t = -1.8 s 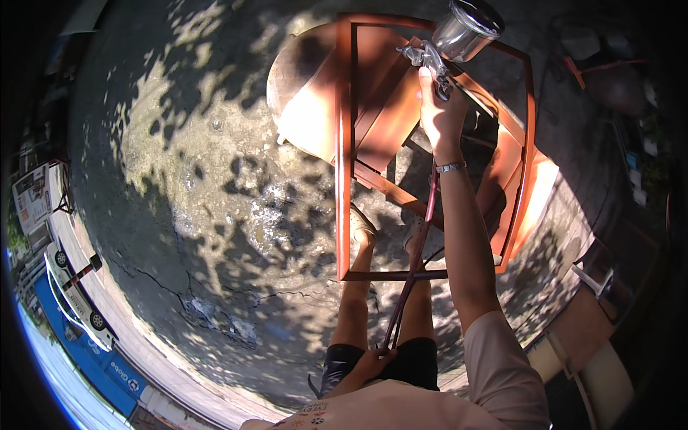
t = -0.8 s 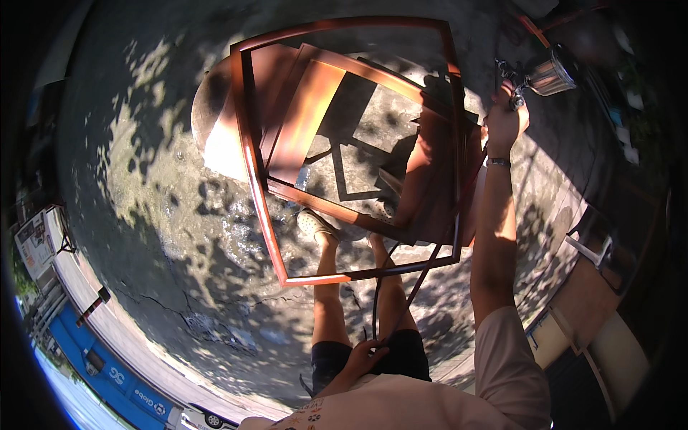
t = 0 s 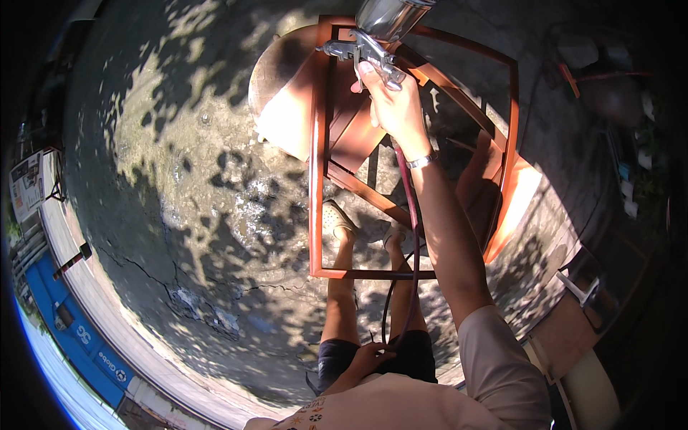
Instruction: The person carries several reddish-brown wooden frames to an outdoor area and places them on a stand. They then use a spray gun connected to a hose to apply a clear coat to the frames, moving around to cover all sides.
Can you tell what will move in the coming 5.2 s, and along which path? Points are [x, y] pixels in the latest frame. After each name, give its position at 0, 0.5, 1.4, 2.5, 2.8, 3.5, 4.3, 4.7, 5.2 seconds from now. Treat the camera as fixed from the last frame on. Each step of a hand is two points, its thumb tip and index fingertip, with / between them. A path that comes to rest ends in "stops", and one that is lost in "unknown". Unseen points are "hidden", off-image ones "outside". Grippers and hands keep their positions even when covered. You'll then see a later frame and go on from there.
metal spray gun with cup: [374, 41] [522, 72] [606, 310] [639, 341] [653, 320] hidden hidden hidden hidden
red air hose: [415, 242] [490, 260] [513, 410] [609, 370] [635, 329] hidden hidden hidden hidden
left hand: [394, 355]/[391, 350] [401, 351]/[398, 345] [403, 340]/[398, 336] [544, 291]/[540, 285] [574, 255]/[574, 248] [598, 92]/[598, 88] unknown
right hand: [362, 67]/[357, 74] [502, 80]/[499, 93] [595, 313]/[583, 308] [634, 338]/[632, 333] [651, 315]/[648, 312] unknown

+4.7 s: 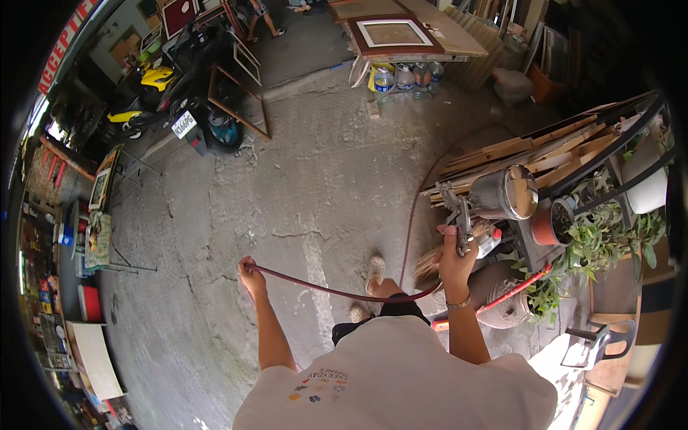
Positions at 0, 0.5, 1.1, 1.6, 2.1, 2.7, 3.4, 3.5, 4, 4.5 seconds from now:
metal spray gun with cup: [480, 202] [509, 133] [538, 116] [533, 130] [550, 160] [546, 175] [549, 169] [546, 162] hidden hidden
red air hose: [344, 295] [367, 198] [415, 139] [444, 96] [457, 149] [436, 117] [420, 123] [409, 128] [359, 82] [359, 82]
left hand: [249, 260]/[248, 259] [298, 145]/[299, 139] [395, 97]/[399, 94] [488, 131]/[496, 128] [521, 145]/[517, 144] [524, 160]/[526, 155] [522, 158]/[527, 149] [514, 154]/[518, 145] [348, 162]/[344, 168] [344, 204]/[341, 212]
right hand: [450, 226]/[444, 230] [481, 141]/[475, 145] [521, 112]/[515, 119] [507, 110]/[513, 120] [506, 142]/[510, 149] [498, 167]/[500, 169] [495, 165]/[495, 167] [492, 162]/[492, 164] [462, 131]/[462, 134] [410, 97]/[411, 98]

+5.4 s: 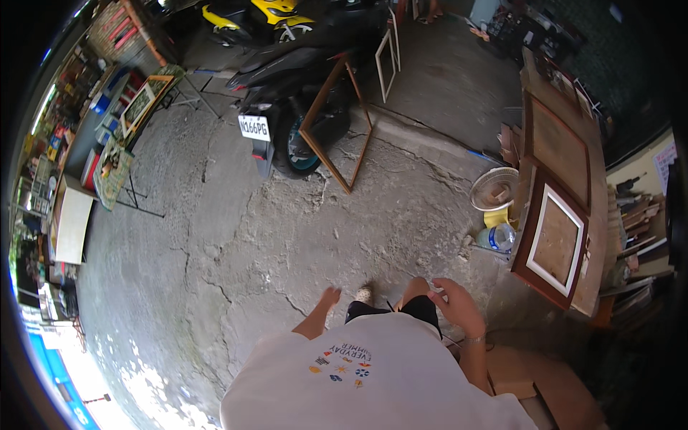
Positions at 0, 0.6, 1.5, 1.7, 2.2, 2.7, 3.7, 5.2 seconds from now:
large reddish-brown wooden frame: [559, 148] [559, 148] [559, 148] [559, 148] [559, 148] [558, 160] [563, 173] hidden
left hand: [337, 295]/[334, 290] [341, 249]/[341, 255] [349, 170]/[346, 175] [382, 119]/[381, 119] [459, 140]/[456, 142] [514, 107]/[511, 123] [501, 163]/[495, 163] [472, 241]/[470, 243]
right hand: [427, 294]/[431, 282] [414, 156]/[421, 136] [453, 262]/[450, 272] [453, 228]/[449, 235] [493, 181]/[488, 187] [523, 170]/[513, 170] [461, 200]/[454, 202] [444, 187]/[441, 184]

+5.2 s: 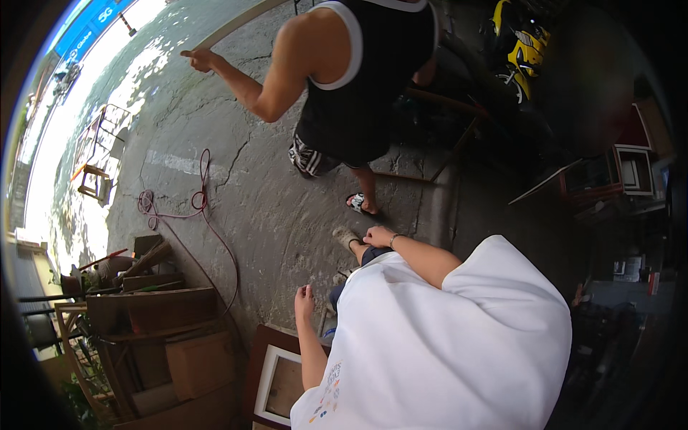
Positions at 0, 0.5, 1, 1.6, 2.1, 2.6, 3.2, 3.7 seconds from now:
left hand: [309, 284]/[310, 286] [329, 294]/[330, 298] [330, 262]/[334, 266] [315, 250]/[319, 259] [249, 227]/[256, 231] [265, 217]/[271, 225] [181, 147]/[186, 151] [151, 125]/[155, 130]
right hand: [363, 240]/[368, 239] [369, 234]/[375, 235] [399, 204]/[405, 210] [375, 179]/[380, 184] [305, 155]/[310, 158] [283, 137]/[290, 139] [219, 85]/[225, 88] [211, 82]/[216, 85]

